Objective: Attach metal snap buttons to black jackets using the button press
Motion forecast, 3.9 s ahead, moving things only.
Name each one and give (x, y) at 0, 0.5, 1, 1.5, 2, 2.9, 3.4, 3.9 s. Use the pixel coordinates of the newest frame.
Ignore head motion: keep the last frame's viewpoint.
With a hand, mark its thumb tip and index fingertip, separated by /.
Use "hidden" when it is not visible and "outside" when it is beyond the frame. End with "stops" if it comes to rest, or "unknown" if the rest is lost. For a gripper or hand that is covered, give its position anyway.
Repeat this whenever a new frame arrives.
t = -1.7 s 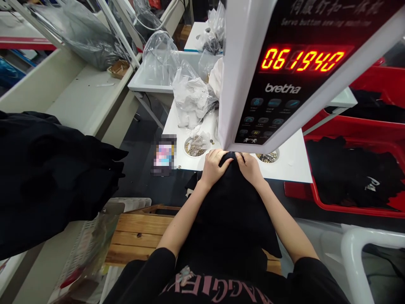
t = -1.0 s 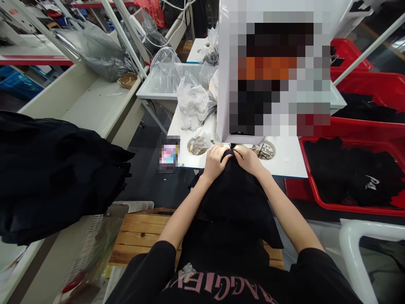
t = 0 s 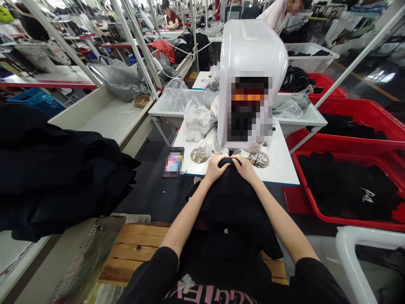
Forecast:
black jacket with beige lining: (233, 201) (231, 204) (233, 217) (231, 213) (230, 217) (226, 215) (243, 222) (245, 221)
left hand: (229, 163)/(228, 158) (229, 164)/(227, 157) (220, 191)/(225, 195) (220, 203)/(225, 208) (207, 209)/(210, 209) (267, 266)/(272, 253) (230, 216)/(237, 207) (250, 186)/(254, 198)
right hand: (234, 160)/(229, 158) (234, 160)/(231, 159) (250, 193)/(246, 198) (250, 210)/(245, 215) (245, 193)/(248, 185) (242, 228)/(242, 209) (274, 231)/(266, 225) (256, 220)/(265, 191)

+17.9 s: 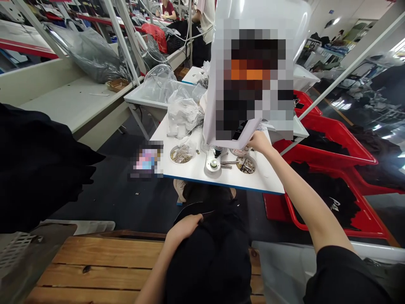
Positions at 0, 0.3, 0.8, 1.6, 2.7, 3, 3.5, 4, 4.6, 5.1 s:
small metal snap button: hidden (239, 161) (223, 207) (218, 203) (214, 162) stops
left hand: (203, 225)/(202, 227) (199, 201)/(200, 193) (224, 216)/(225, 204) (220, 207)/(217, 203) (220, 209)/(220, 209) stops
right hand: (245, 142)/(244, 142) (240, 161)/(240, 159) (226, 212)/(227, 203) (219, 204)/(218, 203) (213, 159)/(216, 163) stops

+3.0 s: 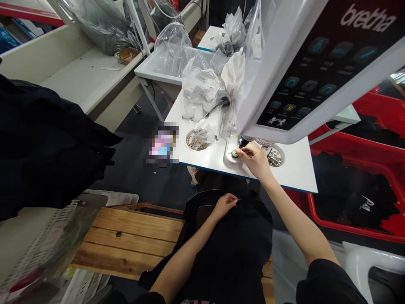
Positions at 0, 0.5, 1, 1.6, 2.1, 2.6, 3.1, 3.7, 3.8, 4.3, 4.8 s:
black jacket with maroon lining: (231, 245) (231, 245) (231, 245) (231, 245) (231, 245) (231, 245) (232, 254) (226, 252) (226, 249) (226, 245) (220, 238)
left hand: (238, 201)/(237, 200) (238, 202)/(237, 201) (238, 202)/(237, 201) (238, 202)/(237, 201) (238, 201)/(237, 201) (237, 204)/(237, 202) (230, 240)/(236, 236) (202, 221)/(191, 203) (208, 238)/(197, 215) (252, 283)/(253, 250) (252, 266)/(253, 240)
right hand: (237, 150)/(239, 154) (238, 151)/(239, 154) (239, 151)/(239, 153) (239, 151)/(239, 153) (239, 152)/(238, 153) (247, 159)/(245, 157) (244, 230)/(244, 227) (243, 244)/(250, 218) (232, 249)/(244, 221) (246, 213)/(239, 208) (245, 225)/(250, 209)

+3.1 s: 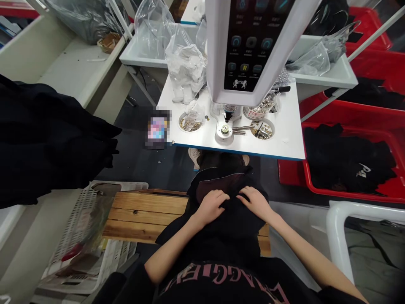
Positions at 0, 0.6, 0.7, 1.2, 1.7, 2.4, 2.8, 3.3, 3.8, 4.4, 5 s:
black jacket with maroon lining: (225, 211) (218, 207) (219, 207) (215, 197) (214, 199) (214, 202) (216, 208) (238, 232) (232, 206) (260, 223) (232, 194)
left hand: (225, 204)/(230, 201) (200, 190)/(190, 178) (206, 203)/(197, 188) (237, 224)/(237, 201) (242, 219)/(243, 201) (166, 193)/(168, 188) (176, 180)/(173, 182) (192, 147)/(188, 118) (201, 211)/(194, 202) (218, 214)/(212, 206) (222, 202)/(219, 191)
right hand: (238, 196)/(238, 194) (235, 205)/(243, 186) (227, 211)/(237, 189) (237, 180)/(232, 178) (238, 191)/(243, 179) (246, 169)/(247, 158) (235, 231)/(239, 207) unknown

